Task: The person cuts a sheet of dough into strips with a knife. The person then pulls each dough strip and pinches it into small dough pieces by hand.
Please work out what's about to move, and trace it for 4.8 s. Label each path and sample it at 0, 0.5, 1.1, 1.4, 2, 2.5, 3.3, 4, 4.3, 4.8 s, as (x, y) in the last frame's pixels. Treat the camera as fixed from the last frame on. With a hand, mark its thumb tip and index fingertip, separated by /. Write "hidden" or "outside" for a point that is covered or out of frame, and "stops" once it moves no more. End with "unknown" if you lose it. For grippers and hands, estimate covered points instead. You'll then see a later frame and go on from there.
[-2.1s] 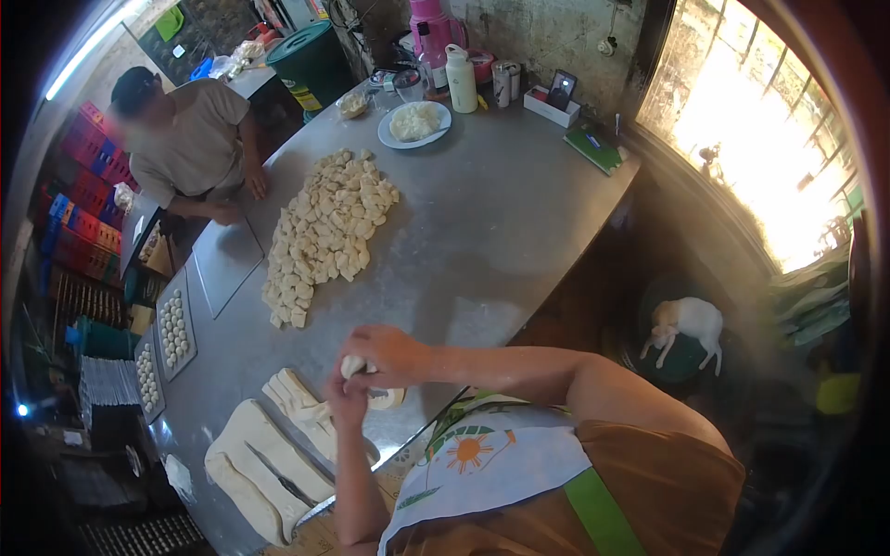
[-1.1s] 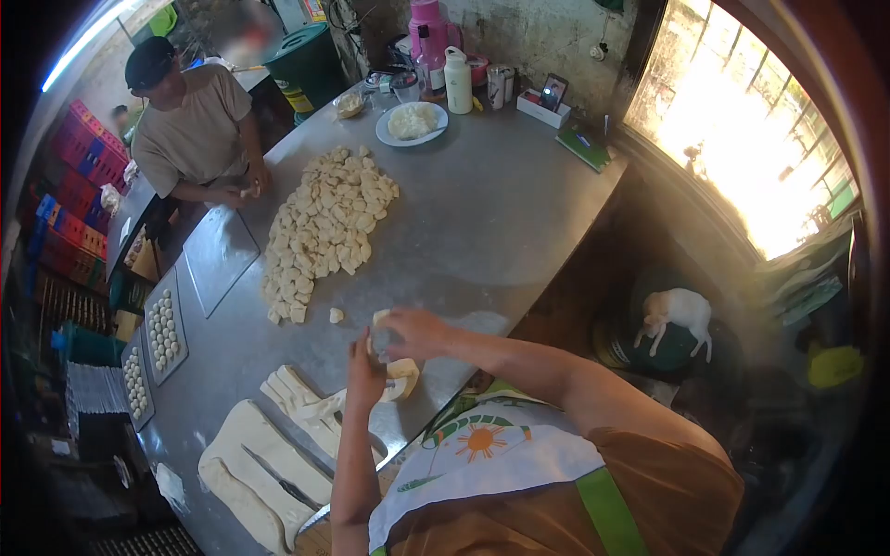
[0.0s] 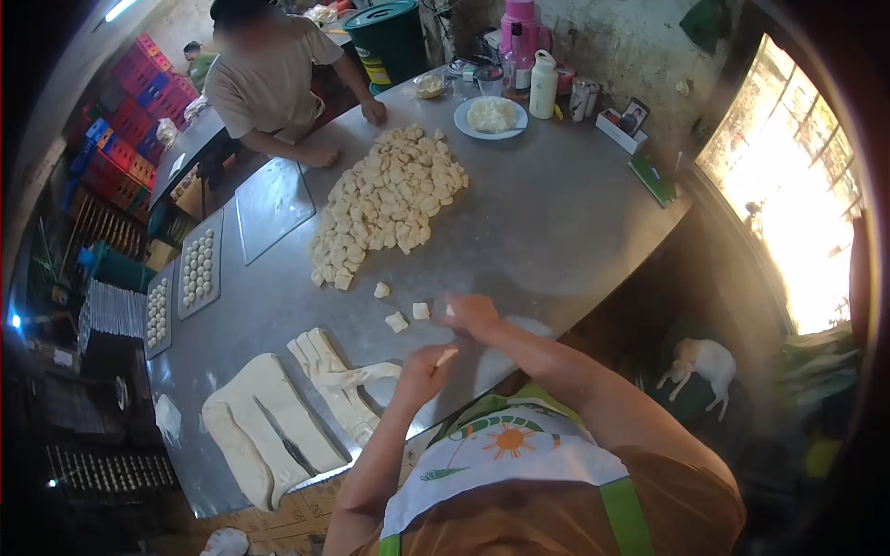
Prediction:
long dough strip: (378, 371) (375, 374) (383, 372) (374, 374) (386, 366) (357, 377) (382, 386) (359, 399) (345, 366) (342, 374)
left hand: (435, 356)/(442, 341) (424, 347)/(428, 331) (425, 352)/(421, 330) (423, 357)/(422, 338) (390, 358)/(389, 339) (393, 367)/(398, 352) (386, 374)/(387, 361) (363, 371)/(359, 348) (350, 370)/(353, 357) (354, 383)/(361, 373)
right hand: (442, 323)/(445, 309) (417, 335)/(422, 312) (423, 339)/(424, 327) (428, 339)/(433, 321) (403, 339)/(412, 324) (395, 337)/(404, 323) (393, 362)/(397, 342) (355, 371)/(360, 357) (344, 369)/(345, 358) (340, 384)/(349, 368)

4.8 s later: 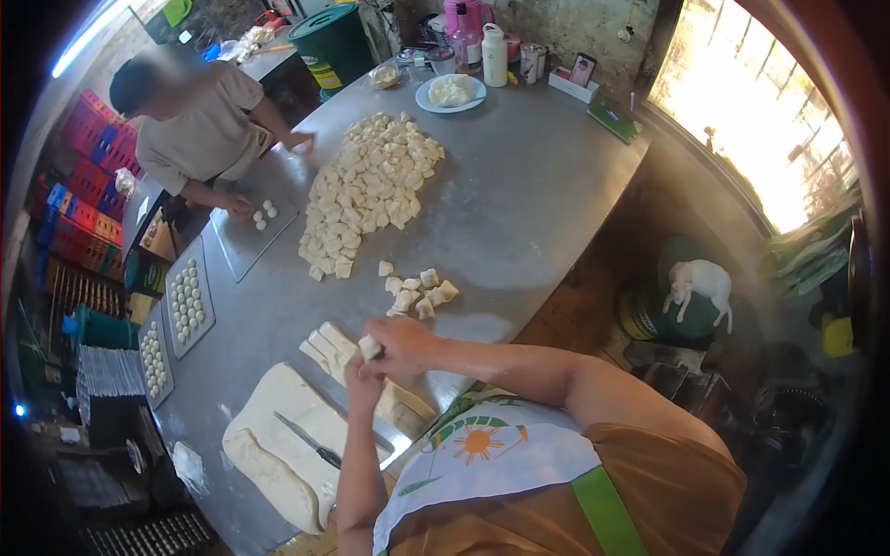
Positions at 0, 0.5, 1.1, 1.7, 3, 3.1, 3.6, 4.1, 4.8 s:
long dough strip: (370, 352) (375, 359) (387, 367) (390, 377) (381, 340) (375, 347) (378, 338) (399, 324) hidden
handful of small dough pieces: (416, 292) (416, 292) (416, 292) (416, 292) (416, 292) (416, 292) (416, 292) (416, 292) (355, 209)
left hand: (383, 360)/(387, 349) (377, 342)/(376, 326) (381, 338)/(382, 325) (389, 357)/(387, 338) (386, 349)/(381, 322) (373, 343)/(368, 318) (378, 352)/(370, 323) (414, 341)/(412, 327) (352, 268)/(335, 255)
right hand: (372, 359)/(378, 340) (369, 364)/(361, 340) (378, 345)/(374, 319) (393, 334)/(397, 316) (387, 345)/(385, 326) (371, 361)/(364, 343) (372, 346)/(369, 322) (416, 314)/(413, 287) (384, 217)/(385, 187)

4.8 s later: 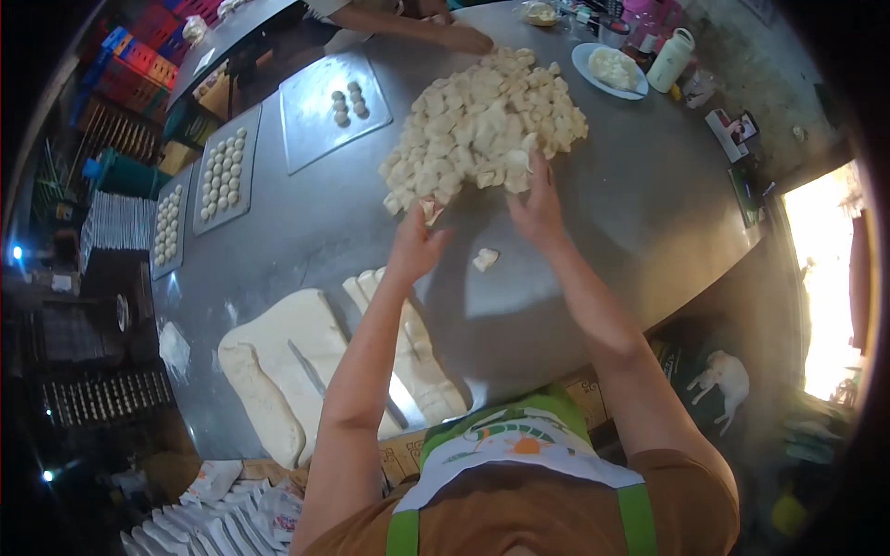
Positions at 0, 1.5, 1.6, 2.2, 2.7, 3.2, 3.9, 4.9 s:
long dough strip: (420, 334) (557, 384) (542, 360) (504, 418) (482, 455) (445, 409) (421, 379) (428, 392)
left hand: (450, 231)/(435, 206) (495, 391)/(478, 362) (465, 383)/(450, 362) (445, 402)/(459, 380) (505, 389)/(508, 360) (508, 359)/(510, 340) (484, 358)/(496, 331) (484, 340)/(489, 317)
right hand: (514, 189)/(533, 157) (614, 361)/(641, 356) (612, 365)/(638, 363) (561, 387)/(581, 390) (480, 394)/(485, 371) (501, 374)/(505, 354) (482, 342)/(491, 314) (480, 370)/(478, 345)

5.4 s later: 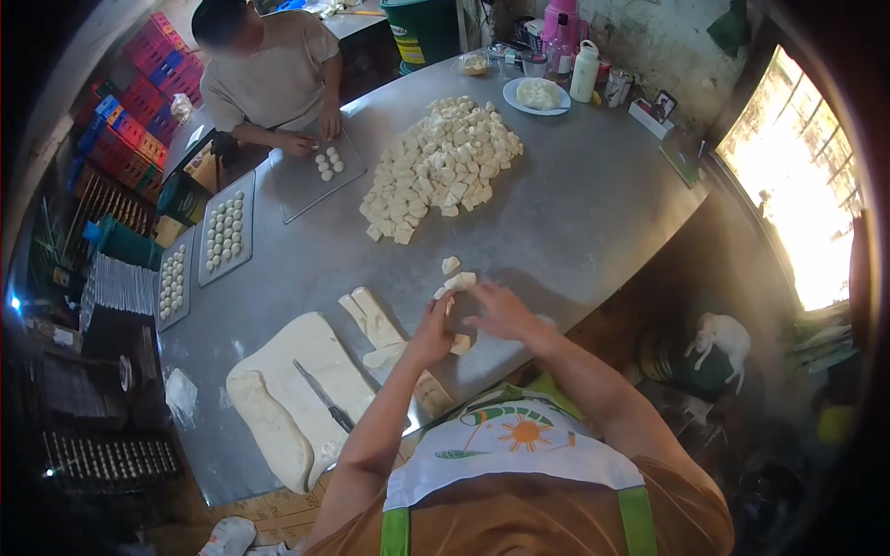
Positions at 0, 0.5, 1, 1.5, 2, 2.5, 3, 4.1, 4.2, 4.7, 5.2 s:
long dough strip: (396, 352) (414, 348) (398, 350) (403, 350) (411, 348) (402, 350) (389, 351) (438, 340) (405, 348) (431, 344) (433, 330)
left hand: (462, 319)/(464, 299) (485, 338)/(490, 323) (453, 332)/(452, 320) (474, 318)/(474, 307) (479, 321)/(477, 309) (465, 339)/(460, 321) (454, 332)/(456, 289) (442, 314)/(441, 297) (449, 317)/(451, 302) (431, 318)/(428, 294) (445, 318)/(437, 291)
right hand: (468, 319)/(475, 299) (476, 308)/(483, 283) (594, 335)/(591, 328) unknown

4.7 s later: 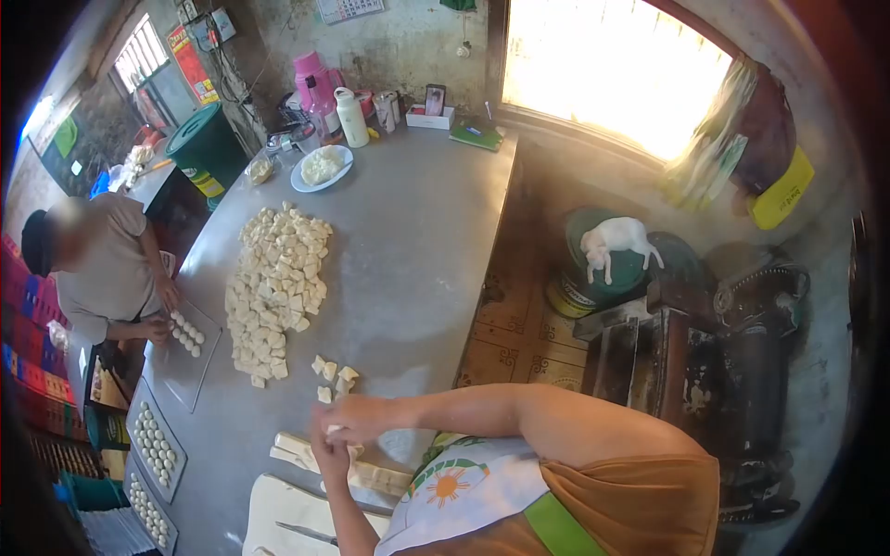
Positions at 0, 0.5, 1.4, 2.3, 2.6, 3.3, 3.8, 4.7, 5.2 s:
long dough strip: (353, 449) (344, 439) (329, 480) (341, 468) (341, 448) (365, 437) (355, 436) (352, 422) (329, 422)
left hand: (340, 427)/(323, 411) (345, 424)/(324, 408) (352, 452)/(339, 434) (365, 440)/(357, 427) (327, 442)/(315, 425) (358, 439)/(355, 421) (346, 429)/(344, 420) (360, 427)/(350, 409) (343, 422)/(335, 407)
right hand: (337, 448)/(330, 431) (339, 427)/(330, 411) (331, 441)/(327, 420) (348, 412)/(346, 399) (345, 456)/(333, 441) (350, 392)/(357, 377) (335, 429)/(328, 417) (337, 413)/(337, 395) (335, 437)/(325, 419)

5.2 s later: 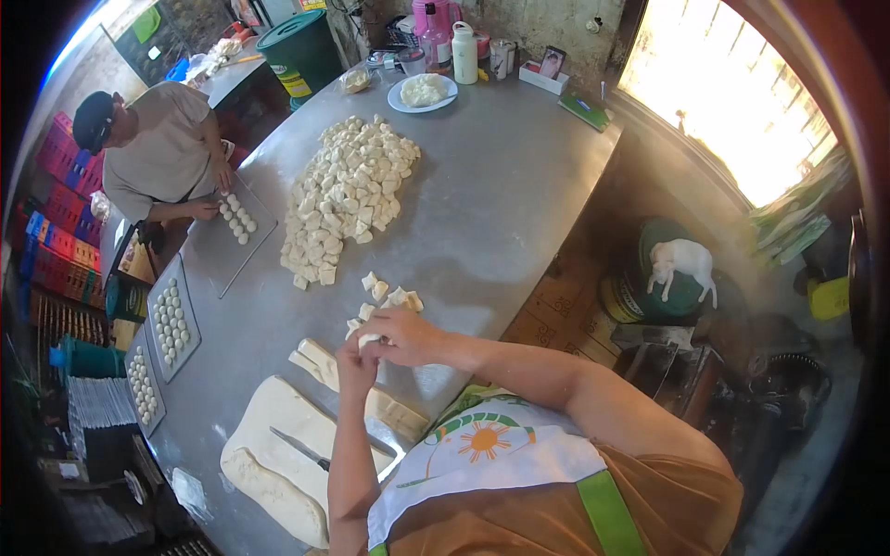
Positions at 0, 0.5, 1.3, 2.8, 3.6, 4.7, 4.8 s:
long dough strip: (369, 342) (391, 342) hidden hidden hidden hidden hidden
long dough strip: (325, 361) (325, 361) (325, 361) (433, 330) (423, 342) (357, 361) (411, 350)
left hand: (381, 346)/(378, 328) (388, 336)/(379, 318) (375, 324)/(354, 304) (358, 396)/(353, 386) (397, 409)/(374, 397) (435, 356)/(418, 326) (399, 340)/(380, 314)
right hand: (372, 359)/(366, 338) (394, 360)/(385, 336) (385, 316)/(362, 278) (513, 252)/(512, 243) (497, 266)/(503, 260) (382, 364)/(387, 354) (358, 337)/(360, 334)

